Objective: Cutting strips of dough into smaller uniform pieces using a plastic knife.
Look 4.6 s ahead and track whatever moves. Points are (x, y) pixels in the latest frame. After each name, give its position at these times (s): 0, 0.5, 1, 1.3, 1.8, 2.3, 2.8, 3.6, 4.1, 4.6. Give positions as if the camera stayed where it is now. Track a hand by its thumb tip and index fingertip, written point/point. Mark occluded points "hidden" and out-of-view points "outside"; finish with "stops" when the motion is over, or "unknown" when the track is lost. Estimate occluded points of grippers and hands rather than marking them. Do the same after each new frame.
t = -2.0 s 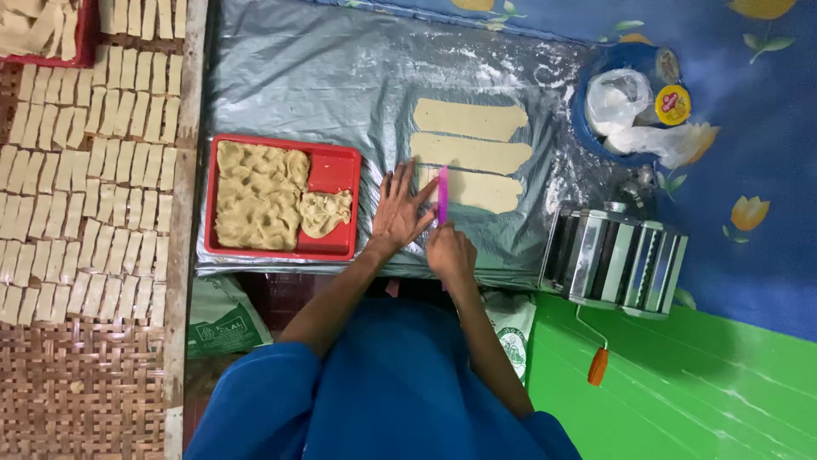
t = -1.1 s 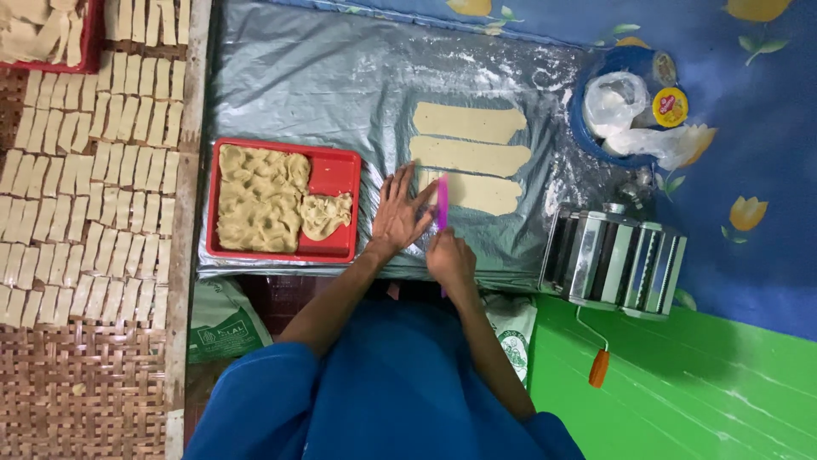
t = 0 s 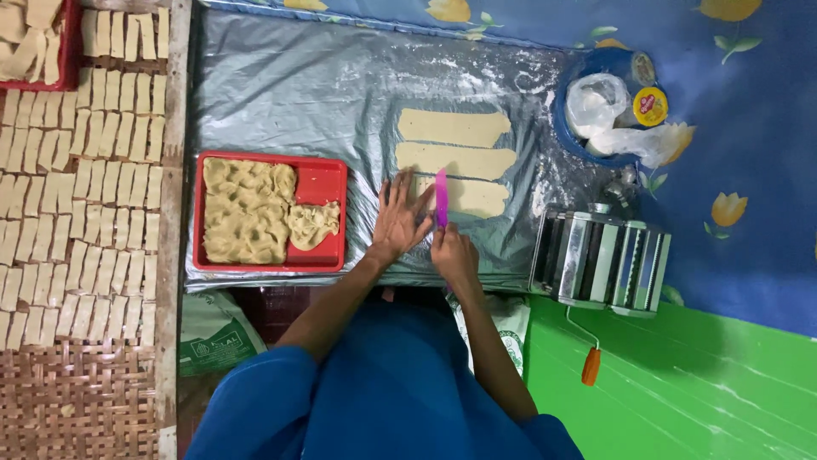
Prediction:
pink plastic knife: (442, 206) (438, 206) (439, 242) (439, 217) (454, 210) (451, 206) (450, 208) (449, 223) (462, 209) (462, 207)
left hand: (435, 216)/(435, 188) (434, 217)/(436, 188) (434, 215)/(436, 187) (432, 215)/(436, 189) (440, 224)/(446, 193) (440, 224)/(445, 194) (442, 226)/(445, 194) (442, 228)/(445, 195) (446, 227)/(448, 198) (454, 224)/(455, 193)
right hand: (438, 232)/(443, 240) (430, 235)/(437, 239) (432, 270)/(442, 271) (427, 246)/(435, 249) (450, 236)/(452, 246) (449, 230)/(451, 240) (440, 236)/(446, 241) (440, 252)/(449, 257) (458, 235)/(461, 241) (458, 231)/(461, 235)

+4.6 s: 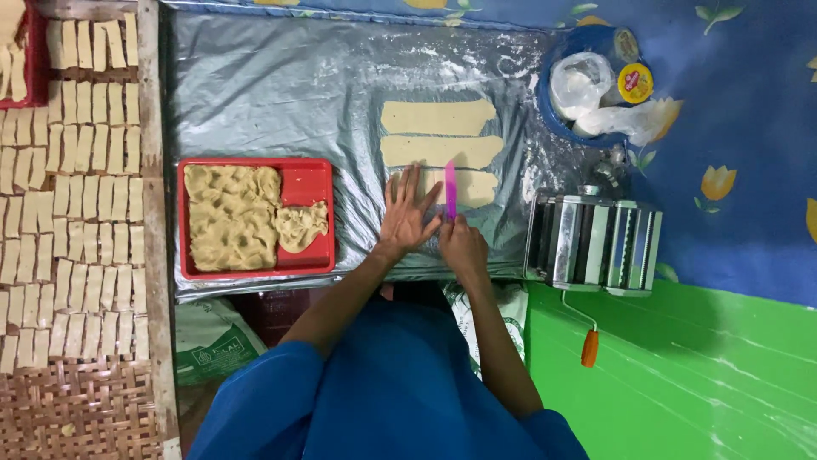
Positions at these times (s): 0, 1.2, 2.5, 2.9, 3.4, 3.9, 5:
pink plastic knife: (451, 198) (451, 204) (461, 201) (463, 196) (461, 201) (463, 233) (473, 200)
left hand: (444, 216)/(442, 185) (445, 218)/(445, 184) (451, 214)/(451, 184) (454, 221)/(456, 186) (457, 220)/(457, 191) stops
right hand: (448, 223)/(451, 226) (444, 231)/(452, 238) (460, 225)/(464, 232) (455, 226)/(460, 231) (455, 226)/(455, 237) (456, 259)/(462, 266) (472, 222)/(473, 229)

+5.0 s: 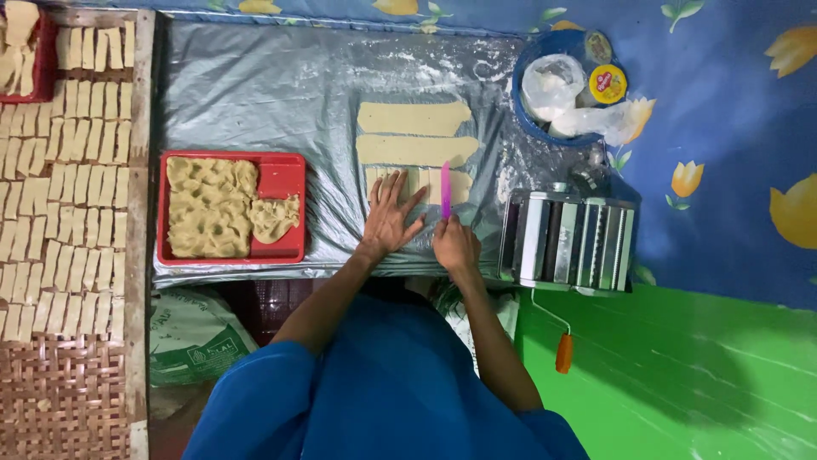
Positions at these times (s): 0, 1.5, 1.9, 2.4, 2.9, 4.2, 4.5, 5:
pink plastic knife: (446, 198) (443, 228) (442, 204) (454, 200) (453, 199) (452, 211) (452, 196) (462, 202)
left hand: (426, 217)/(427, 190) (435, 219)/(436, 194) (436, 223)/(435, 192) (441, 231)/(446, 199) stops
right hand: (443, 219)/(447, 228) (435, 255)/(440, 262) (435, 228)/(440, 238) (450, 223)/(453, 231) (451, 221)/(452, 230) (445, 234)/(450, 245) (440, 222)/(448, 231) (456, 227)/(458, 236)

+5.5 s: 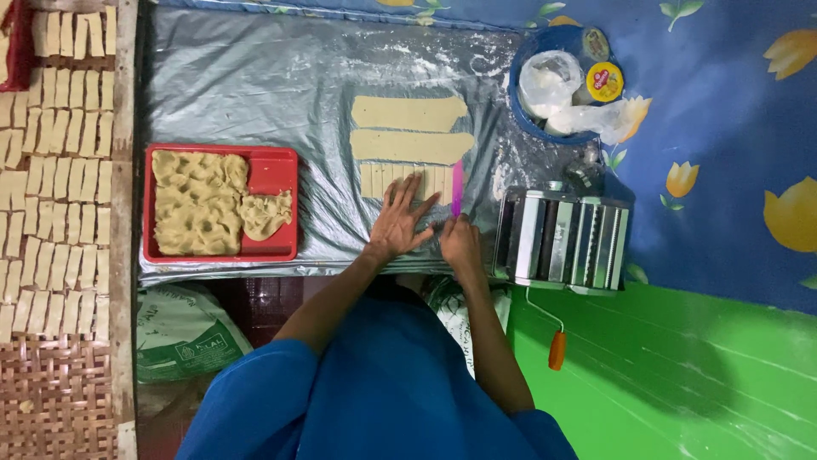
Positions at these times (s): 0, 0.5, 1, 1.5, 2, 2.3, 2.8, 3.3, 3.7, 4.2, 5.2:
pink plastic knife: (457, 197) (455, 197) (455, 205) (457, 211) (463, 199) (466, 197) (466, 198) (464, 200) (465, 202) (470, 210) (482, 265)
left hand: (437, 230)/(440, 196) (439, 231)/(440, 195) (438, 228)/(439, 195) (439, 229)/(438, 197) (437, 227)/(438, 196) (437, 225)/(439, 195) (438, 224)/(439, 193) (439, 227)/(440, 194) (438, 225)/(439, 194) (436, 223)/(436, 194) (463, 228)/(471, 223)
right hand: (452, 219)/(453, 227) (447, 221)/(450, 231) (448, 230)/(447, 244) (444, 237)/(446, 251) (457, 221)/(455, 231) (460, 220)/(460, 230) (461, 220)/(463, 229) (457, 223)/(454, 236) (460, 226)/(454, 240) (459, 236)/(456, 244) (478, 289)/(469, 306)

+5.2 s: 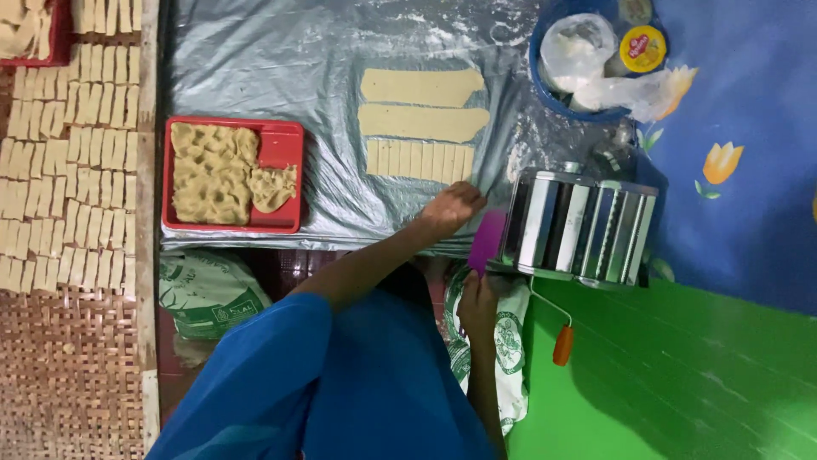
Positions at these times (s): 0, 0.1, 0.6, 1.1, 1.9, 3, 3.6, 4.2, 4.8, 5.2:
pink plastic knife: (484, 248) (485, 248) (466, 209) (390, 162) (361, 136) (371, 137) (393, 156) (360, 142) (365, 141) (380, 150)
left hand: (471, 209)/(479, 204) (467, 215)/(474, 210) (326, 166)/(318, 161) (304, 148)/(304, 136) (274, 172)/(273, 170) (357, 123)/(359, 119) (266, 170)/(269, 160) (266, 186)/(267, 182) (340, 140)/(344, 130) (355, 133)/(355, 124)
right hand: (477, 273)/(466, 290) (474, 275)/(464, 289) (458, 239)/(453, 245) (389, 194)/(387, 208) (359, 157)/(364, 169) (369, 151)/(370, 172) (389, 181)/(385, 193) (356, 163)/(360, 181) (359, 162)/(360, 181) (379, 172)/(371, 188)

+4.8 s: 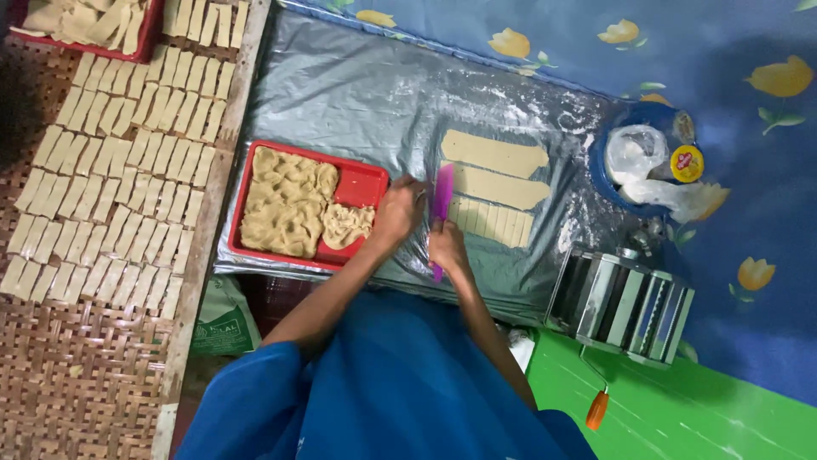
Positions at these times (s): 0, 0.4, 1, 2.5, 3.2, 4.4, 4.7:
pink plastic knife: (443, 201) (456, 212) (465, 229) (406, 229) (443, 215) (451, 188) (449, 194)
left hand: (424, 197)/(427, 189) (432, 190)/(432, 182) (442, 193)/(442, 187) (350, 224)/(352, 211) (346, 215)/(340, 206) (432, 185)/(442, 171) (437, 191)/(443, 172)
right hand: (435, 220)/(429, 236) (452, 231)/(442, 245) (462, 252)/(453, 269) (415, 256)/(413, 273) (442, 237)/(435, 255) (443, 208)/(441, 221) (441, 214)/(443, 228)

